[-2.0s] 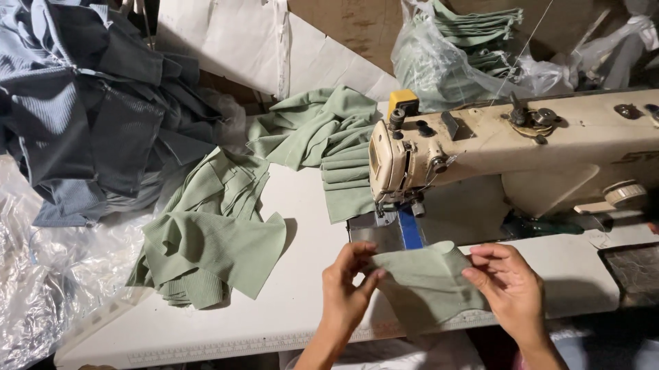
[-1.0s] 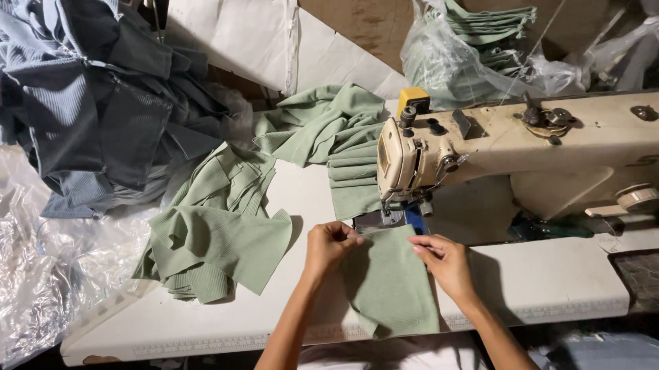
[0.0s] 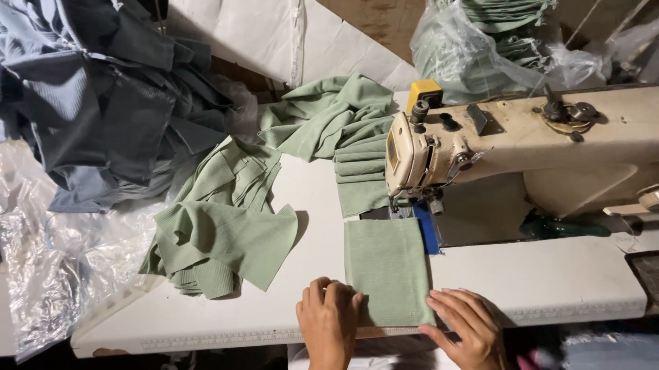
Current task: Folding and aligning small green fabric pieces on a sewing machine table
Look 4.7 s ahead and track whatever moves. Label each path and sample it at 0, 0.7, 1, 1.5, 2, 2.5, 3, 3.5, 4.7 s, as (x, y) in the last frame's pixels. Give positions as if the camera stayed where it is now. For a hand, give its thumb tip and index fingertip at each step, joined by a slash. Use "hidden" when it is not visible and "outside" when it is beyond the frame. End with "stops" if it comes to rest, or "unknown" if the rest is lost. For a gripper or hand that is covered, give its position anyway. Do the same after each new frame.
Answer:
small green ribbed fabric piece: (387, 272) (387, 274) (383, 274) (384, 274) (383, 265) (381, 252) (378, 231) (371, 198) (357, 199)
small green ribbed fabric piece: (229, 238) (229, 238) (229, 238) (229, 238) (229, 238) (229, 238) (229, 238) (229, 238) (363, 296)
left hand: (359, 295)/(345, 291) (354, 274)/(345, 275) (344, 275)/(338, 280) (414, 267)/(411, 241) (415, 262)/(399, 224) (411, 253)/(397, 218) (397, 263)/(392, 227) (380, 206)/(374, 182) (338, 301)/(329, 292)
right hand: (415, 324)/(427, 299) (418, 326)/(425, 299) (419, 327)/(423, 301) (422, 324)/(424, 302) (409, 243)/(400, 219) (406, 230)/(398, 209) (412, 265)/(406, 256) (405, 213)/(403, 209) (407, 280)/(408, 266)

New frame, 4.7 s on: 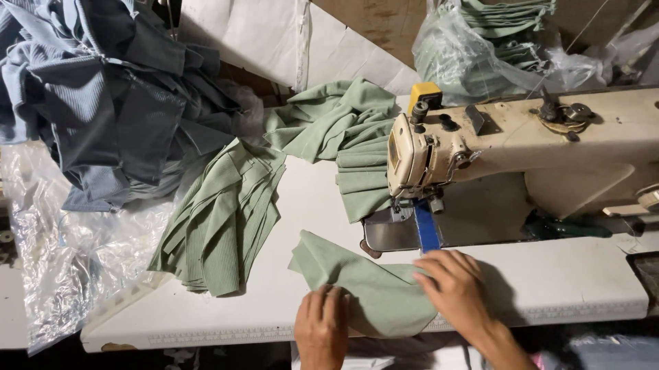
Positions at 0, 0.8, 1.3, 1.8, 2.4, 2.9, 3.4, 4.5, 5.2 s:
small green ribbed fabric piece: (371, 290) (412, 311) (414, 290) (415, 288) (422, 295) (419, 290) (416, 288) (425, 279) (415, 277)
chain of sewn green fabric pieces: (340, 125) (340, 125) (342, 127) (333, 138) stops
left hand: (346, 296)/(338, 287) (365, 299)/(372, 284) (367, 152)/(356, 143) (313, 191)/(307, 177) (374, 283)/(350, 296) (358, 208)/(353, 202) (341, 161)/(345, 157) (386, 247)/(368, 247) (368, 250)/(351, 243)
right hand: (414, 276)/(415, 263) (446, 315)/(442, 301) (446, 262)/(440, 252) (447, 261)/(439, 254) (463, 285)/(459, 262) (453, 266)/(456, 259) (447, 264)/(450, 262) (462, 256)/(463, 247) (468, 290)/(462, 272)

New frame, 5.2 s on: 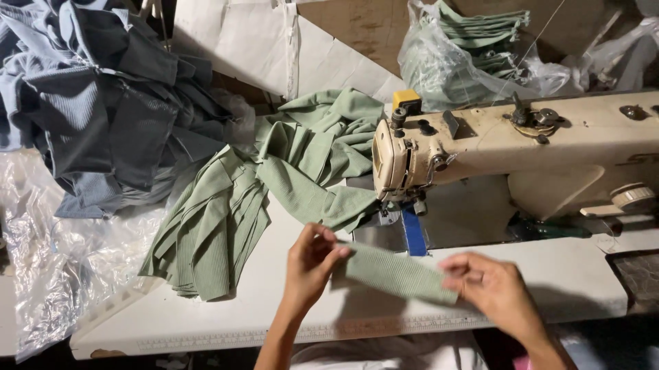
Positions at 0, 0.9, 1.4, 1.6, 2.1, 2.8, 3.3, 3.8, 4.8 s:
small green ribbed fabric piece: (396, 273) (388, 275) (378, 272) (377, 268) (372, 260) (373, 242) (368, 208) (351, 197) (351, 197)
left hand: (350, 247)/(334, 241) (362, 253)/(364, 223) (368, 237)/(379, 215) (368, 227)/(366, 211) (386, 252)/(383, 223) (389, 279)/(386, 247) (376, 222)/(376, 196) (276, 189)/(274, 185) (234, 207)/(235, 205)
right hand: (448, 285)/(442, 268) (446, 293)/(446, 283) (408, 265)/(407, 250) (399, 251)/(394, 229) (396, 249)/(391, 219) (404, 280)/(400, 268) (405, 225)/(393, 219) (406, 221)/(408, 217) (401, 217)/(405, 215)

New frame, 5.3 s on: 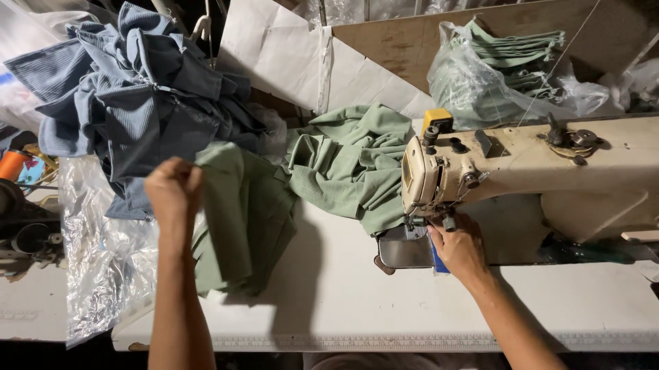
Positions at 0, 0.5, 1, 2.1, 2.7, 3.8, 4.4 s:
small green ribbed fabric piece: (221, 211) (373, 250) (383, 295) (412, 291) (437, 308) (412, 275) (411, 280)
left hand: (200, 172)/(196, 172) (376, 291)/(378, 282) (359, 310)/(333, 293) (388, 325)/(381, 307) (410, 299)/(378, 293) (378, 251)/(367, 228) (377, 258)/(368, 235)
right hand: (430, 232)/(434, 230) (439, 239)/(435, 231) (411, 320)/(419, 302) (427, 323)/(429, 316) (458, 284)/(465, 283) (440, 244)/(452, 234) (448, 309)/(442, 293)

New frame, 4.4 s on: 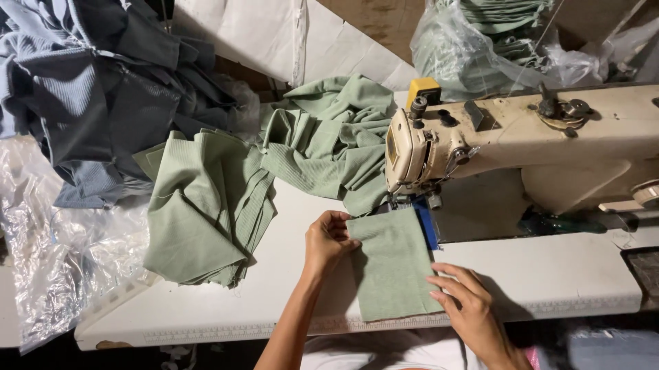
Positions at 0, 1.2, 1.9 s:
small green ribbed fabric piece: (394, 265) (385, 256) (379, 230)
left hand: (359, 243)/(349, 220) (404, 246)/(399, 216) (399, 254)/(394, 222)
right hand: (431, 293)/(426, 278) (408, 230)/(400, 210) (412, 261)/(409, 251)

